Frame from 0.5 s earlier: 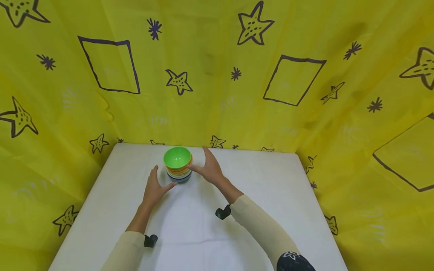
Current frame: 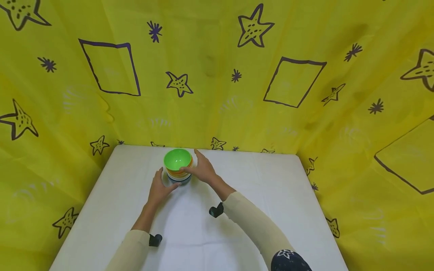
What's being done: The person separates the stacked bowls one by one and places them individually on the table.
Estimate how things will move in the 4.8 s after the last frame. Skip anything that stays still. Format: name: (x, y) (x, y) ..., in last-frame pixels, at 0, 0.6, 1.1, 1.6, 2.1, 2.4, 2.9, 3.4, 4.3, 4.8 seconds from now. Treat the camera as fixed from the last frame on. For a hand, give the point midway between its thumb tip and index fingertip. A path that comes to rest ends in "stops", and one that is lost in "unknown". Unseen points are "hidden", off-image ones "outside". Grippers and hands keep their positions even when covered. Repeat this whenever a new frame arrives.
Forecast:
green plastic bowl: (178, 160) (178, 159) (178, 159) (178, 159) (178, 156) (181, 151) (198, 149) (206, 160) (208, 172) (208, 173)
right hand: (191, 158) (185, 160) (181, 163) (181, 162) (181, 158) (185, 152) (202, 150) (210, 162) (213, 174) (213, 175)

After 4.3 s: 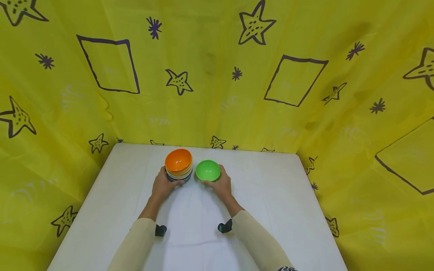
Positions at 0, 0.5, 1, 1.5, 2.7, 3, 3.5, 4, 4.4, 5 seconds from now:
orange plastic bowl: (178, 160) (178, 160) (178, 160) (176, 160) (179, 157) (180, 155) (200, 151) (222, 156) (231, 161) (234, 170)
right hand: (213, 173) (213, 174) (206, 160) (184, 157) (181, 158) (183, 157) (204, 151) (225, 156) (234, 163) (238, 171)

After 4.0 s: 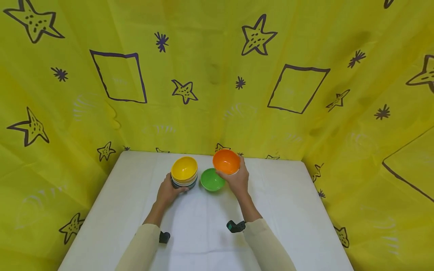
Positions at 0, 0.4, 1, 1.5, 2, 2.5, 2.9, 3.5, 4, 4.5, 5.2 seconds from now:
orange plastic bowl: (227, 162) (236, 168) (238, 176) (236, 180) stops
right hand: (229, 163) (238, 169) (242, 178) (241, 182) (240, 182) (233, 170) (207, 164) (189, 168) stops

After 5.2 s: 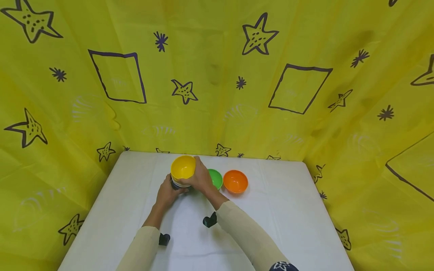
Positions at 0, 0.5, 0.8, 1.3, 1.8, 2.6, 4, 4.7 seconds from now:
yellow plastic bowl: (183, 168) (184, 165) (186, 163) (200, 160) (220, 161) (249, 166) (262, 183) (261, 185)
right hand: (188, 170) (187, 168) (189, 165) (204, 161) (223, 162) (252, 167) (266, 186) (268, 182)

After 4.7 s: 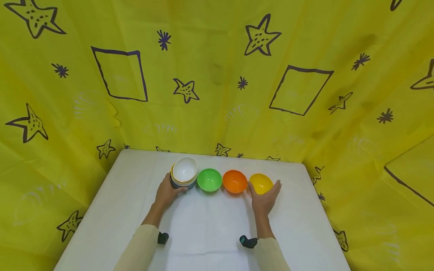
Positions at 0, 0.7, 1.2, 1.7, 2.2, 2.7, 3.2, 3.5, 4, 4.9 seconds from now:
white plastic bowl: (185, 169) (185, 169) (184, 169) (184, 169) (184, 169) (184, 169) (184, 170) (185, 166) (189, 177) (182, 206)
right hand: (268, 182) (215, 155) (190, 167) (190, 170) (191, 169) (191, 170) (190, 169) (189, 168) (194, 178) (186, 208)

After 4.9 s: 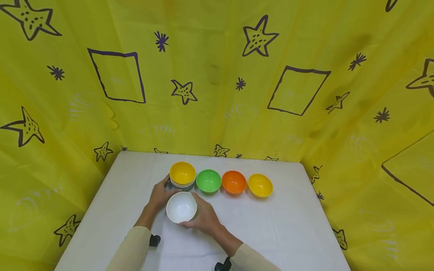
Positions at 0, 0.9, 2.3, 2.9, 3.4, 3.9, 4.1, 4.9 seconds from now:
yellow plastic bowl: (182, 173) (182, 173) (182, 173) (181, 172) (181, 172) (183, 167) (186, 169) (198, 197)
right hand: (185, 210) (186, 215) (188, 176) (189, 176) (187, 175) (190, 171) (194, 172) (206, 200)

